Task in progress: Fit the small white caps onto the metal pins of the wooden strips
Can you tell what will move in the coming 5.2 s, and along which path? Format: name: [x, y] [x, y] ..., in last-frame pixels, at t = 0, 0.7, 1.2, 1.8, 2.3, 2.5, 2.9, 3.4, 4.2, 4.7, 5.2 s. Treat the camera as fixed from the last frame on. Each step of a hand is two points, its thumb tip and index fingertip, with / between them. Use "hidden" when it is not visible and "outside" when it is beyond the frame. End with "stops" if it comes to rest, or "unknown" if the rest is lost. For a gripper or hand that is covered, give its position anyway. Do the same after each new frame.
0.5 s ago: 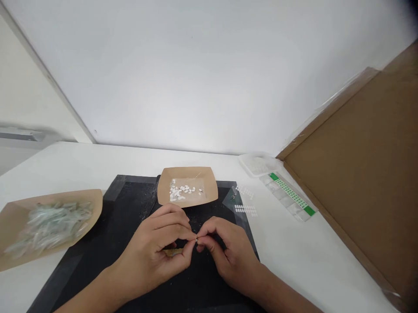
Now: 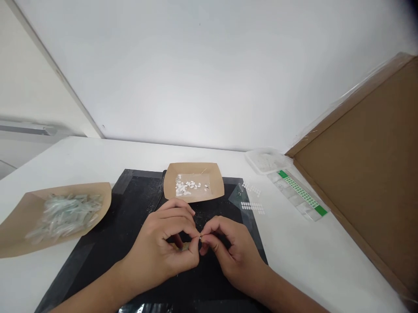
small metal pin with white cap: [200, 237] [202, 237] [205, 242] [207, 241] [206, 238] [207, 239] [202, 236] [199, 242] [195, 246] [195, 248] [199, 250]
left hand: [193, 236]/[200, 246] [200, 238]/[202, 239] [203, 246]/[204, 245] [201, 245]/[207, 243] [200, 240]/[207, 240] [200, 239]/[206, 244] [201, 237]/[199, 246] [194, 243]/[193, 253] [189, 250]/[185, 256] [199, 256]/[186, 258] [204, 253]/[194, 258]
right hand: [203, 235]/[202, 244] [204, 233]/[205, 240] [212, 240]/[207, 242] [212, 239]/[209, 242] [208, 239]/[210, 241] [207, 241]/[208, 243] [203, 239]/[205, 243] [203, 243]/[201, 246] [197, 246]/[196, 251] [198, 249]/[198, 250] [201, 249]/[203, 250]

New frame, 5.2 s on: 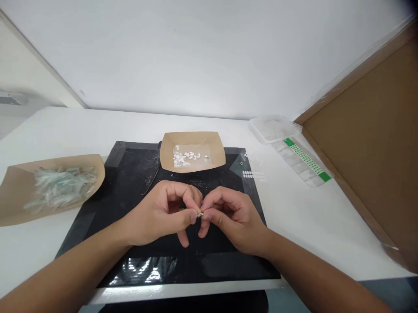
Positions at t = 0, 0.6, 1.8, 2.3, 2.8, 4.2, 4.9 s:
small metal pin with white cap: [200, 214] [203, 214] [209, 205] [207, 207] [209, 207] [215, 207] [212, 200]
left hand: [205, 216]/[195, 221] [204, 215]/[202, 218] [203, 210]/[206, 210] [200, 211]/[203, 214] [200, 209]/[201, 213] [203, 209]/[210, 208] [199, 202]/[207, 201]
right hand: [202, 213]/[204, 214] [203, 213]/[204, 211] [209, 203]/[211, 206] [205, 206]/[208, 207] [207, 200]/[209, 203] [212, 185]/[209, 193] [221, 182]/[212, 184]

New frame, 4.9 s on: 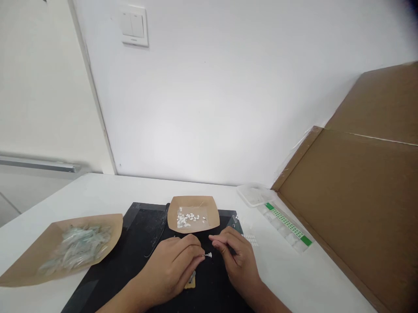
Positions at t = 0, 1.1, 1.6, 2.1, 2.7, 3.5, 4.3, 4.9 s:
small metal pin with white cap: [209, 255] [211, 264] [211, 263] [210, 261] [208, 259] [206, 256] stops
left hand: [199, 257]/[205, 256] [206, 262]/[204, 269] unknown
right hand: [215, 238]/[208, 241] [232, 221]/[226, 226] [224, 229]/[221, 214] [212, 278]/[201, 263] [206, 254]/[203, 259] [206, 256]/[210, 264] [210, 251]/[209, 261] [209, 253]/[208, 256]

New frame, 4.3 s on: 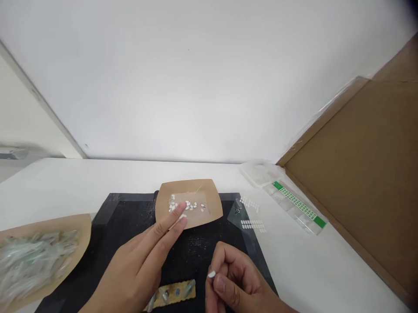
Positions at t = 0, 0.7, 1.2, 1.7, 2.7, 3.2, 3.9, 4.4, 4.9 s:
small metal pin with white cap: [212, 275] [209, 266] [201, 275] [199, 276] [195, 278] [194, 284] [196, 278] [196, 271] [193, 272]
left hand: [157, 241]/[187, 221] [174, 229]/[179, 225] [167, 234]/[187, 221] [198, 286]/[200, 254] [197, 295]/[184, 298] [196, 291]/[184, 296] [196, 287]/[187, 293] [194, 290]/[188, 291] [194, 290]/[202, 263]
right hand: [216, 275]/[214, 278] [213, 265]/[211, 267] [210, 277]/[210, 275] unknown

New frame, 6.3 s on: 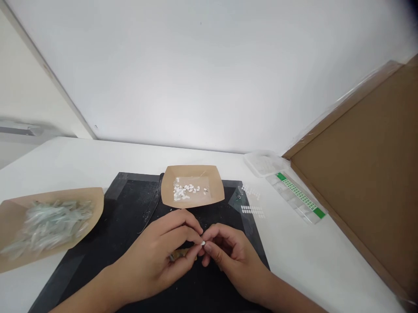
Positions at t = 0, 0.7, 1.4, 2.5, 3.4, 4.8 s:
small metal pin with white cap: [203, 243] [203, 251] [201, 253] [204, 253] [202, 250] [199, 246]
left hand: [195, 244]/[204, 246] [195, 250]/[203, 255] [196, 250]/[203, 260] [195, 253]/[206, 268] [194, 247]/[201, 255] [196, 245]/[198, 249]
right hand: [202, 244]/[199, 247] [205, 250]/[204, 255] [206, 252]/[204, 256] [210, 256]/[210, 262] [206, 253]/[204, 256] [200, 252]/[203, 258]

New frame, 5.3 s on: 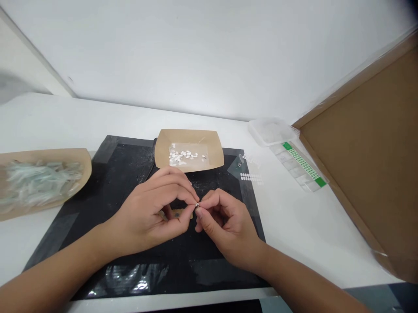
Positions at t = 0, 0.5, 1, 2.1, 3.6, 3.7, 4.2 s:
small metal pin with white cap: [197, 205] [194, 206] [195, 206] [199, 213] [199, 214] [199, 212] [197, 219]
left hand: [192, 205]/[195, 208] [190, 204]/[192, 210] [189, 206]/[194, 211] [193, 214]/[196, 217] [190, 215]/[193, 219] [190, 215]/[193, 219] [189, 217]/[194, 222]
right hand: [197, 211]/[201, 216] [196, 212]/[197, 216] [195, 212]/[198, 216] [207, 209]/[201, 214] [197, 219]/[203, 223] stops

